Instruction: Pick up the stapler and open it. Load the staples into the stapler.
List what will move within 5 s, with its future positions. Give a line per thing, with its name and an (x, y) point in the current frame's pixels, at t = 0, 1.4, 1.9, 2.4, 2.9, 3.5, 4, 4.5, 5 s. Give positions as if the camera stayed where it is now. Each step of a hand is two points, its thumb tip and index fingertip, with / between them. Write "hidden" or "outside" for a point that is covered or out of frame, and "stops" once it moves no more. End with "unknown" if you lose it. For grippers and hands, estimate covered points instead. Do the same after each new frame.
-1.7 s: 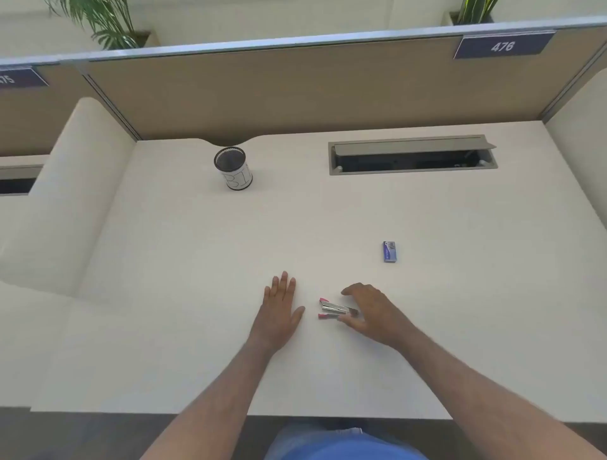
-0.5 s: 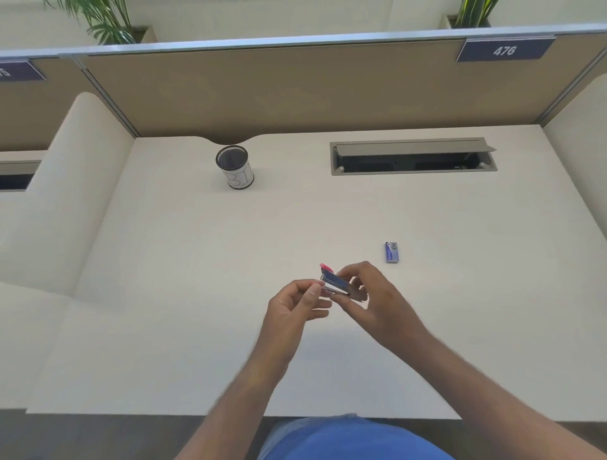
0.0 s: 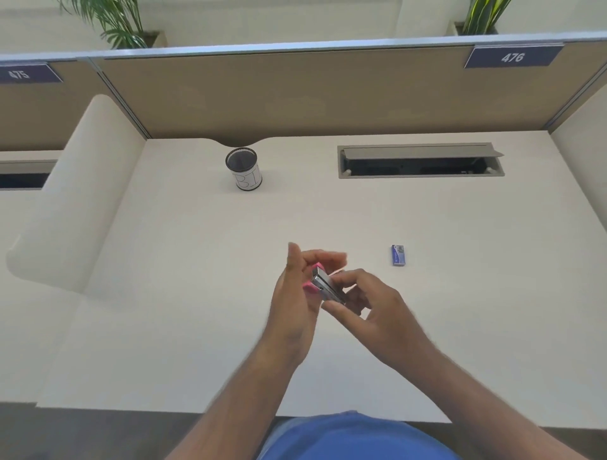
small blue and pink stapler: (325, 285) (336, 283) (338, 265) (332, 267) (334, 261) (372, 243) (341, 269) (336, 274) (348, 273)
left hand: (294, 241)/(334, 258) (295, 237)/(334, 256) (328, 262)/(330, 260) (325, 274)/(332, 269) (324, 269)/(327, 261) (318, 262)/(313, 252) (337, 274)/(331, 262) (339, 275)/(334, 267) (340, 279)/(331, 270)
right hand: (327, 302)/(330, 287) (337, 280)/(328, 275) (342, 275)/(338, 266) (339, 284)/(333, 276) (345, 272)/(337, 259) (414, 232)/(415, 209) (349, 259)/(355, 273) (341, 267)/(359, 281) (363, 270)/(361, 283)

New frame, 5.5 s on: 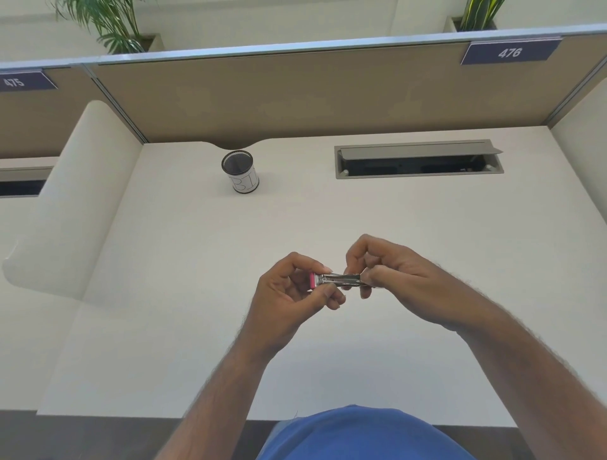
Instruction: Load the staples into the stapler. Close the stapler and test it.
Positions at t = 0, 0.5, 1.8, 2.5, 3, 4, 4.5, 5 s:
small blue and pink stapler: (349, 280) (354, 282) (337, 255) (322, 238) (334, 252) (342, 243) (331, 253) (329, 250)
left hand: (332, 284)/(326, 274) (329, 281)/(326, 270) (300, 238)/(309, 230) (305, 235)/(342, 215) (302, 234)/(341, 217) (225, 192)/(271, 186) (178, 129)/(218, 131) (210, 111)/(227, 122)
right hand: (368, 274)/(351, 277) (376, 283)/(374, 287) (353, 268)/(353, 265) (350, 263)/(337, 259) (358, 270)/(349, 267) (356, 251)/(355, 246) (344, 259)/(343, 256) (342, 256)/(340, 254)

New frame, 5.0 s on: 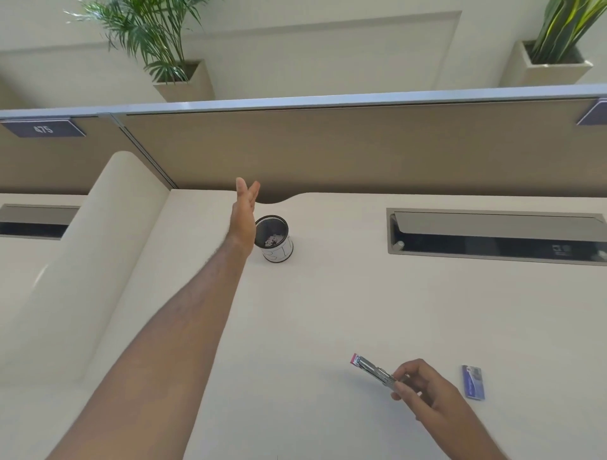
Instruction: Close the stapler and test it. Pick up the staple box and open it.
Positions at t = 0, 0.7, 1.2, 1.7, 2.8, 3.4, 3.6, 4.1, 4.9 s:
small blue and pink stapler: (381, 375) (393, 395) (414, 459) outside (408, 448) (412, 442) stops
small blue staple box: (473, 382) (473, 382) (473, 382) (473, 382) (473, 382) (473, 382) (474, 381) (443, 405) outside
left hand: (241, 180)/(261, 185) (298, 286)/(312, 281) (379, 420)/(387, 419) (381, 450)/(393, 449) (374, 434)/(371, 429) (372, 433)/(367, 422) (370, 426)/(366, 417) (375, 410)/(384, 398) (376, 449)/(386, 441)
right hand: (399, 388)/(397, 386) (415, 396)/(403, 389) (438, 449)/(411, 427) outside/(405, 452) (427, 459)/(421, 447) (457, 408)/(481, 401) (458, 392)/(489, 384) (447, 419)/(453, 406) outside/(417, 452)

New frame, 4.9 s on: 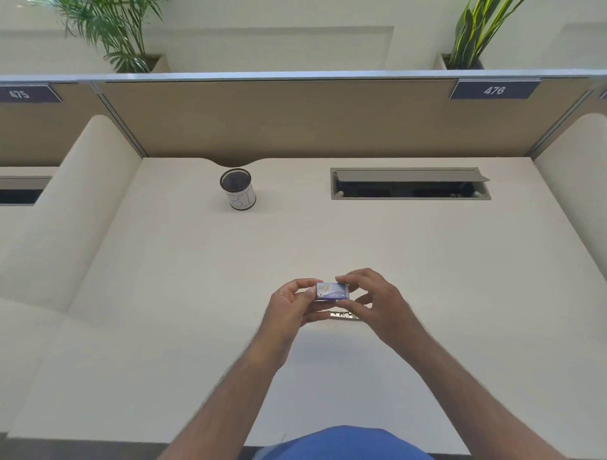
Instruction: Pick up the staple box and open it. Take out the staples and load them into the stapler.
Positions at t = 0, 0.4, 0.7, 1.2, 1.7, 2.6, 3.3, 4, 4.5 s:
left hand: (313, 287)/(320, 285) (310, 291)/(317, 287) (329, 295)/(323, 277) (332, 303)/(324, 287) (338, 306)/(331, 288) (338, 305)/(331, 288) (340, 300)/(332, 284) (346, 295)/(335, 285) (343, 302)/(340, 284)
right hand: (341, 301)/(338, 282) (349, 304)/(344, 287) (348, 306)/(344, 289) (350, 306)/(344, 286) (349, 297)/(347, 300) (370, 271)/(375, 264) (349, 287)/(356, 303) (341, 283)/(342, 307) (328, 293)/(348, 306)

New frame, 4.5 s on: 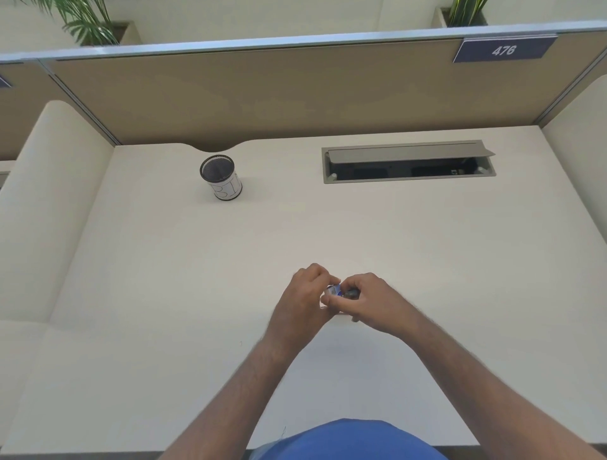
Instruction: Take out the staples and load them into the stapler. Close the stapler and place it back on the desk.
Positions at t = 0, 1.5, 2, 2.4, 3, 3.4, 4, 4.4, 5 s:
small blue and pink stapler: hidden (338, 305) (335, 300) (347, 296) (318, 320) (328, 331) (335, 338) (351, 340) (371, 338)
small blue staple box: (335, 291) (400, 253) stops
left hand: (339, 303)/(336, 283) (309, 309)/(312, 303) (312, 302)/(311, 300) (319, 299)/(318, 294) (327, 324)/(324, 318) (328, 338)/(327, 330) (320, 342)/(317, 330) (326, 340)/(321, 327) (341, 332)/(338, 325)
right hand: (322, 297)/(345, 308) (404, 258)/(402, 249) (416, 249)/(409, 242) (352, 265)/(353, 274) (325, 318)/(335, 322) (334, 329)/(340, 335) (352, 334)/(339, 333) (366, 336)/(356, 342) (373, 307)/(363, 307)

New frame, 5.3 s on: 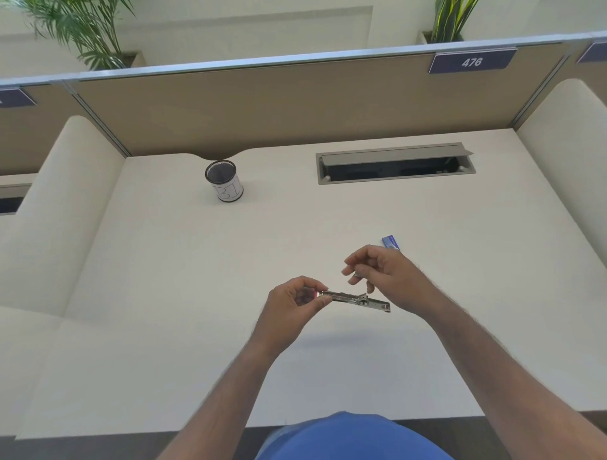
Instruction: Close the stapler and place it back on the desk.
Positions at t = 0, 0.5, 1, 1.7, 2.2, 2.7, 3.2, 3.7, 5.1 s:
small blue and pink stapler: (357, 300) (349, 293) (342, 286) (334, 278) (334, 278) (327, 262) (315, 261) (319, 260) (327, 268)
short strip of metal staples: hidden (345, 271) (333, 271) (328, 276) (325, 278) hidden hidden hidden hidden
left hand: (327, 298)/(326, 292) (321, 291)/(318, 285) (315, 286)/(311, 280) (310, 283)/(307, 275) (311, 282)/(306, 275) (308, 270)/(305, 263) (303, 265)/(302, 258) (303, 260)/(302, 255) (312, 274)/(309, 267)
right hand: (360, 268)/(350, 267) (345, 264)/(345, 266) (335, 270)/(333, 265) (328, 279)/(332, 277) (328, 285)/(325, 276) (328, 262)/(332, 251) (317, 261)/(317, 256) (329, 269)/(316, 250) (319, 278)/(321, 259)

